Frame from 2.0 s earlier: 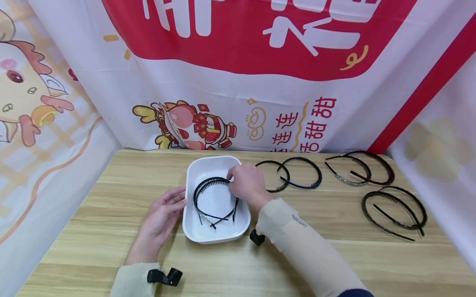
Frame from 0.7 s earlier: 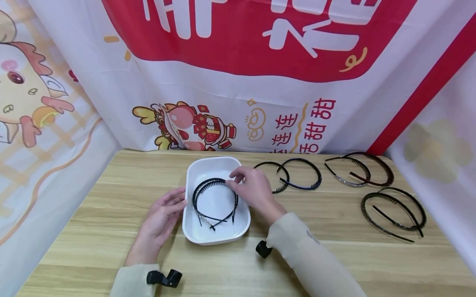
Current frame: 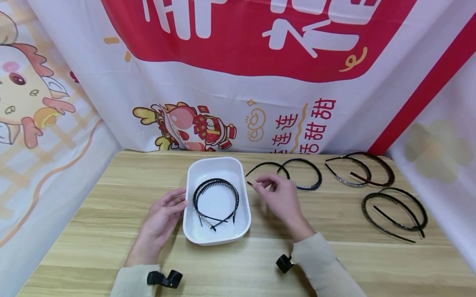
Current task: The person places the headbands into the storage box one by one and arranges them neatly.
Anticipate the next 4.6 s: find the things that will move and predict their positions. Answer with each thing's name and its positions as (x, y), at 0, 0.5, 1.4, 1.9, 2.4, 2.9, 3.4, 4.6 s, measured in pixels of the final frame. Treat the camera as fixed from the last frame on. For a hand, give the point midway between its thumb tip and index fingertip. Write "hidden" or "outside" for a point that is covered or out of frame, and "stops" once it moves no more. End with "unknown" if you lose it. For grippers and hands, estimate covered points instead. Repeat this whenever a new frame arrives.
thin black toothed headband: (403, 208) (403, 208) (403, 208) (403, 208) (403, 208) (403, 208) (402, 204) (365, 206)
dark comb-tooth headband: (389, 217) (389, 217) (389, 217) (389, 217) (388, 215) (389, 215) (387, 213) (355, 213)
right hand: (252, 183) (284, 188) (338, 195) (359, 208) (361, 213) (362, 212) (362, 209) (344, 204)

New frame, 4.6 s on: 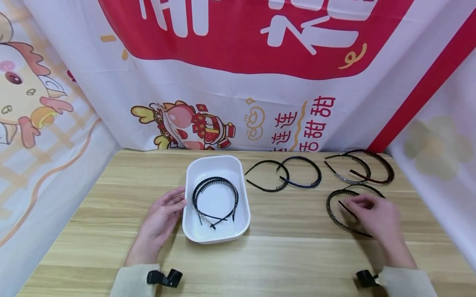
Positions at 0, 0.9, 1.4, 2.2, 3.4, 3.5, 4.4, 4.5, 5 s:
thin black toothed headband: (364, 204) (365, 207) (369, 201) (368, 199) (368, 192) (368, 192) (370, 189) (370, 189) (366, 191)
right hand: (343, 202) (381, 215) (386, 210) (389, 205) (385, 197) (385, 196) (388, 193) (388, 194) (384, 195)

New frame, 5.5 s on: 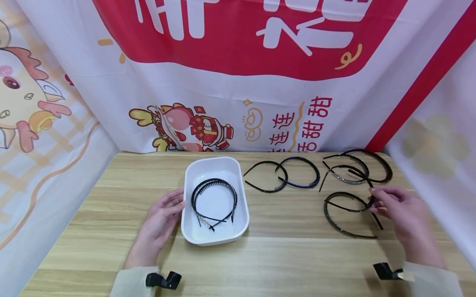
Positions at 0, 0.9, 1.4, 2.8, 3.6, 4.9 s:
thin black toothed headband: (349, 189) (296, 176) (277, 177) (222, 188) (216, 195) (215, 199)
right hand: (366, 189) (312, 169) (293, 168) (234, 172) (221, 176) (220, 178)

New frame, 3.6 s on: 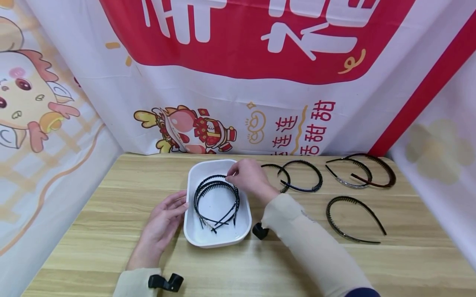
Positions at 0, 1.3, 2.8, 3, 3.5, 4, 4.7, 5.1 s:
right hand: (223, 178) (223, 181) (242, 176) (254, 178) (293, 180) (328, 188) (356, 199) (358, 203)

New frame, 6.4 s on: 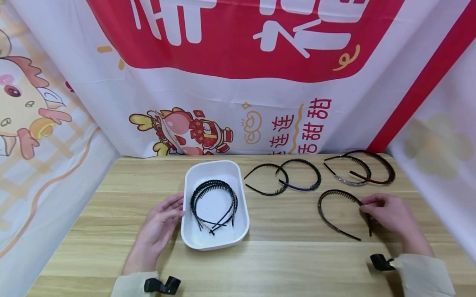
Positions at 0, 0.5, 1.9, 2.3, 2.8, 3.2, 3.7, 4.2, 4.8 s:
dark comb-tooth headband: (344, 213) (342, 213) (329, 203) (321, 201) (296, 193) (276, 189) (259, 185) (244, 186) (233, 190)
right hand: (357, 203) (356, 204) (343, 199) (335, 198) (312, 188) (291, 182) (275, 178) (261, 178) (251, 182)

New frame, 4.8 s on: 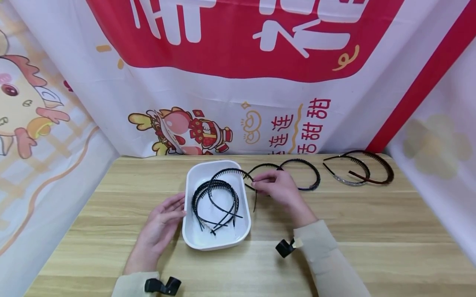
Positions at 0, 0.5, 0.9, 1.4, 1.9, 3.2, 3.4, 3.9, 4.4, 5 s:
dark comb-tooth headband: (232, 190) (224, 192) (219, 194) (215, 195) (213, 197) stops
right hand: (250, 182) (241, 182) (233, 181) (230, 182) (228, 185) (229, 188) (228, 186) (228, 186) (227, 188) (254, 186)

